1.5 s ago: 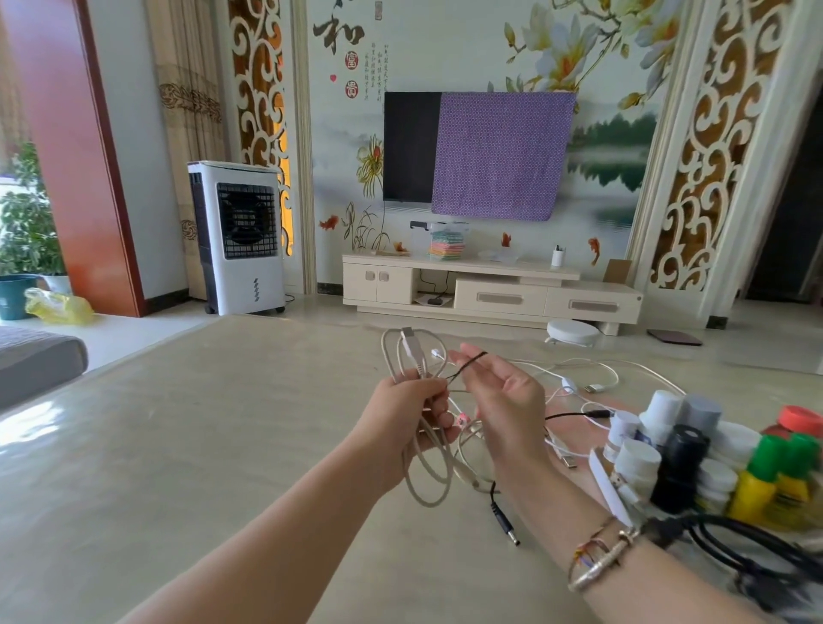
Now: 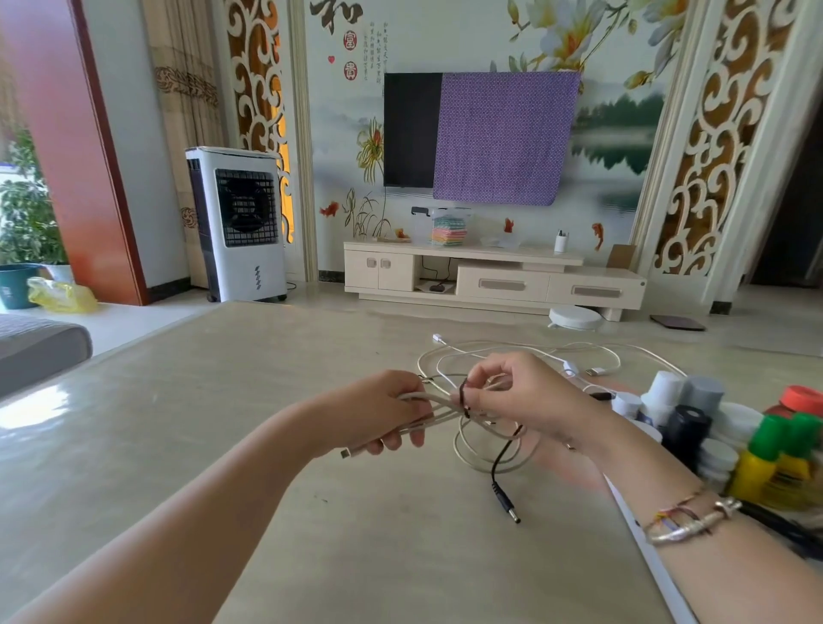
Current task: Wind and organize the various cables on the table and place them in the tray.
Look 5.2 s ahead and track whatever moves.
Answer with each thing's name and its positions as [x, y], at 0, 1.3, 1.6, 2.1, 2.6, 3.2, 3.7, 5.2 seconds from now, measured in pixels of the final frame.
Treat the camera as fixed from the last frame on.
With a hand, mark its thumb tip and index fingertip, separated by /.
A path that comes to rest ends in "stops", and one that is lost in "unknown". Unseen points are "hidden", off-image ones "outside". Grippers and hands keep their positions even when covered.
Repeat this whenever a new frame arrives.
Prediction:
cream USB cable with black tie: [459, 407] [637, 398] outside outside [773, 518] stops
white lamp cable with inline switch: [570, 369] [570, 369] [570, 369] [570, 369] [570, 369] [570, 369] [570, 369] [499, 400]
grey-beige USB cable: [489, 446] [489, 446] [489, 446] [489, 446] [489, 446] [486, 441] [451, 469] [475, 484]
left hand: [424, 404]/[423, 418] [558, 398]/[545, 392] [741, 479]/[725, 464] [757, 500]/[736, 491] [586, 417]/[602, 439] [415, 405]/[429, 407] [440, 416]/[425, 413] [444, 446]/[432, 442]
right hand: [445, 398]/[456, 404] [697, 356]/[697, 353] outside outside/[780, 488] [715, 422]/[689, 439] [493, 404]/[473, 392] [446, 412]/[422, 418] [495, 370]/[475, 364]

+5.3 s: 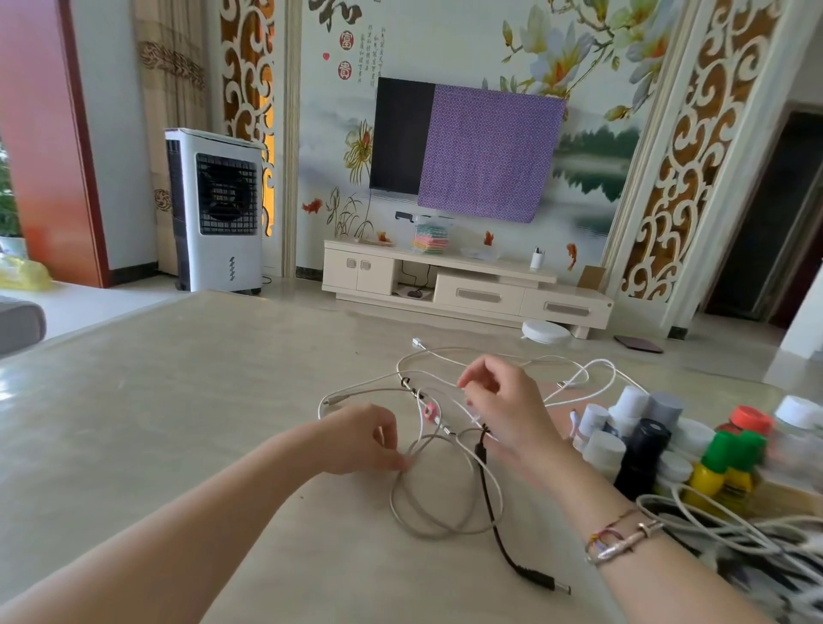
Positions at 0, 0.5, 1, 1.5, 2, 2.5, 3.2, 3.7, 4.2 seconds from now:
white lamp cable with inline switch: [471, 409] [469, 395] [441, 372] [437, 370] [444, 386] [373, 353] [411, 362] [440, 395] [390, 409]
grey-beige USB cable: [445, 486] [418, 475] [380, 451] [367, 417] [368, 416] [366, 430] [363, 425] [361, 402] [377, 412]
black barrel-plug cable: [484, 471] [429, 465] stops
left hand: [414, 461]/[391, 456] [346, 436]/[325, 435] [370, 377]/[368, 402] [357, 351]/[379, 374] [357, 370]/[361, 374] [354, 384]/[334, 421] [365, 366]/[372, 377] [338, 360]/[337, 358] [369, 319]/[393, 326]
right hand: [470, 384]/[463, 389] [465, 403]/[464, 397] [433, 340]/[436, 341] [429, 245]/[432, 252] [418, 332]/[417, 329] [401, 422]/[400, 412] [422, 385]/[419, 385] [433, 333]/[440, 331] [403, 353]/[400, 360]

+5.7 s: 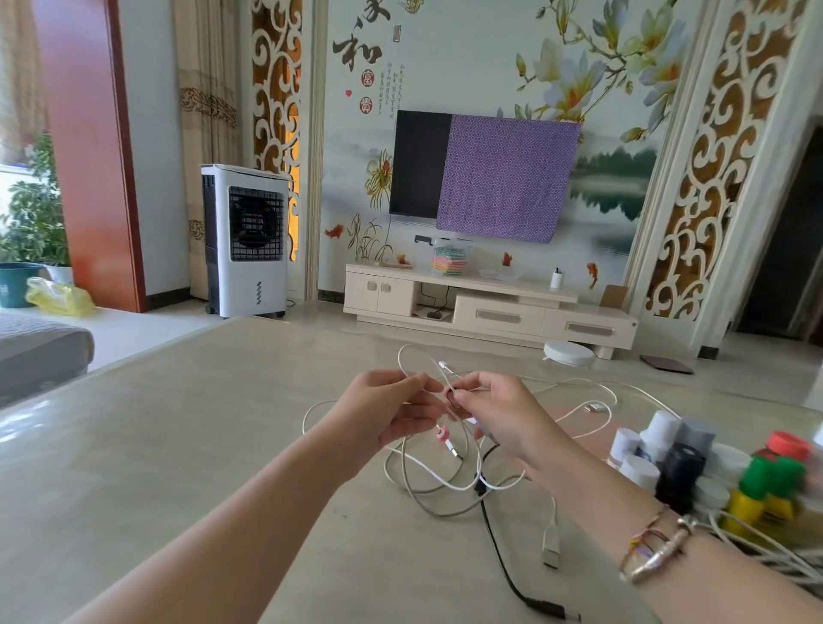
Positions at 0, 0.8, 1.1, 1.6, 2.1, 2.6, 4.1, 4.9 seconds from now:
white lamp cable with inline switch: [460, 425] [469, 419] [469, 419] [460, 417] [415, 394] [407, 404] [260, 400] [362, 407]
grey-beige USB cable: [435, 476] [442, 472] [449, 471] [449, 462] [442, 456] [445, 465] [432, 478] [432, 478]
left hand: [427, 377]/[443, 391] [415, 433]/[442, 426] [437, 482]/[413, 454] [419, 411]/[411, 452] [441, 411]/[447, 401] [423, 418]/[415, 416] [285, 377]/[270, 364] [386, 377]/[391, 393]
right hand: [453, 394]/[446, 395] [483, 442]/[471, 456] [457, 457]/[447, 451] [451, 447]/[443, 457] [409, 401]/[404, 395] [401, 423]/[408, 398] [361, 414]/[356, 418] [434, 398]/[434, 385]

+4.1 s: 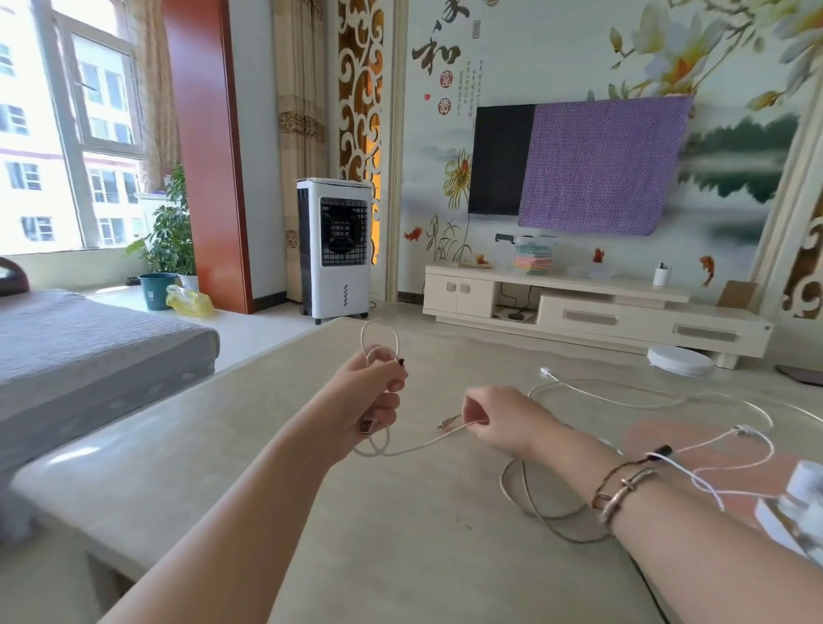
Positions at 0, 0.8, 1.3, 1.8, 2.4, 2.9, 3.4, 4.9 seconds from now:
white lamp cable with inline switch: [381, 401] [483, 415] [485, 417] [491, 422] [468, 400] [430, 398] [472, 426] [462, 400]
left hand: [405, 380]/[393, 367] [506, 384]/[514, 402] [517, 364]/[520, 393] [510, 380]/[514, 395] [470, 345]/[471, 358] [428, 356]/[427, 364] [503, 380]/[499, 393] [490, 358]/[490, 386]
right hand: [474, 421]/[470, 424] [563, 410]/[562, 396] [560, 379]/[566, 386] [524, 353]/[529, 356] [518, 458]/[523, 450] [559, 446]/[556, 455] [506, 434]/[527, 407] [550, 423]/[530, 414]

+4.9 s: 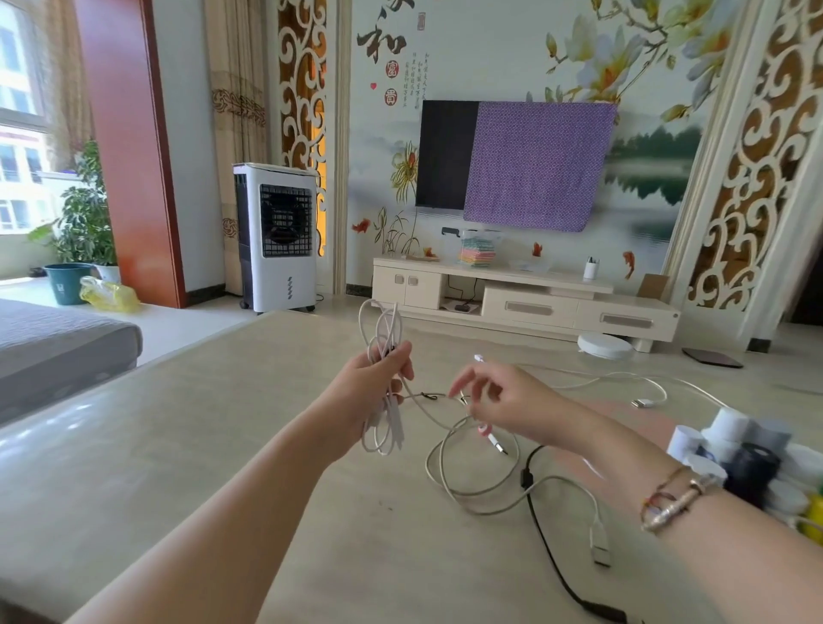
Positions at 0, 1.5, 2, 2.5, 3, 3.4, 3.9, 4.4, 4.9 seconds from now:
white lamp cable with inline switch: [385, 386] [416, 421] [403, 398] [434, 414] [432, 418] [378, 394] [424, 433] [439, 443] [443, 459]
left hand: [411, 344]/[410, 371] [444, 385]/[457, 407] [422, 355]/[431, 371] [472, 394]/[471, 393] [461, 390]/[455, 402] [398, 358]/[389, 371] [467, 418]/[455, 426] [475, 450]/[462, 452] [492, 475]/[480, 482]
right hand: [468, 404]/[450, 397] [509, 412]/[508, 409] [512, 431]/[515, 436] [461, 428]/[463, 435] [462, 437]/[457, 433] [535, 452]/[524, 455] [484, 433]/[474, 435] [486, 430]/[509, 394] [477, 439]/[482, 430]

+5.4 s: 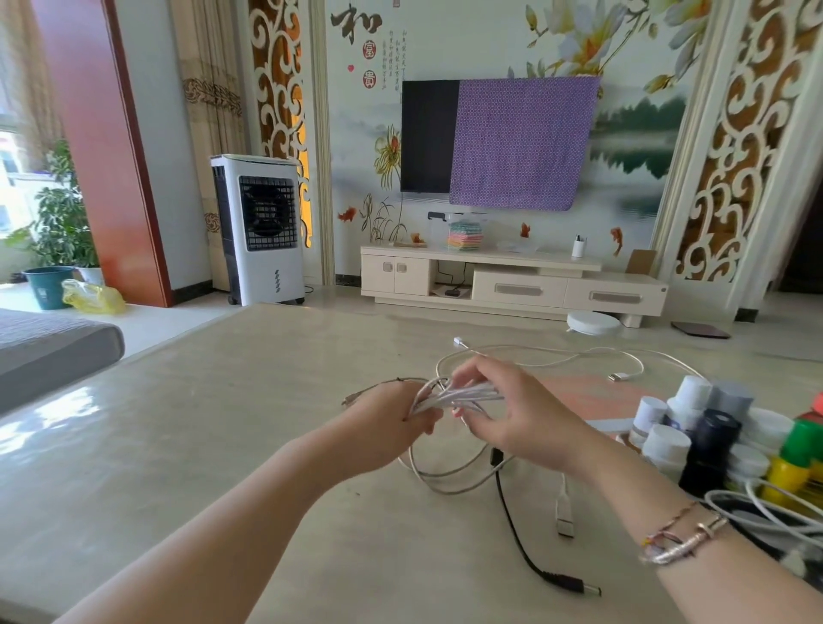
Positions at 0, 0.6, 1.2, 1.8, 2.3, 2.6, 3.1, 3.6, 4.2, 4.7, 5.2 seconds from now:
white lamp cable with inline switch: [440, 400] [457, 409] [461, 396] [453, 418] [425, 416] [424, 384] [416, 386] [430, 386] [417, 385] [417, 368] [476, 391]
left hand: [436, 408]/[430, 428] [462, 429]/[454, 438] [481, 413]/[458, 445] [437, 401]/[444, 381] [437, 426]/[419, 321] [409, 366]/[421, 381] [436, 365]/[453, 374] [435, 365]/[467, 377] [434, 372]/[444, 387] [434, 348]/[437, 365] [495, 394]/[476, 431]
right hand: [462, 412]/[452, 395] [493, 403]/[457, 418] [473, 401]/[454, 390] [444, 389]/[441, 388] [418, 413]/[418, 417] [434, 381]/[427, 385] [423, 390]/[429, 393] [435, 379]/[438, 375] [438, 378]/[443, 396] [466, 350]/[445, 332] [511, 305]/[460, 342]

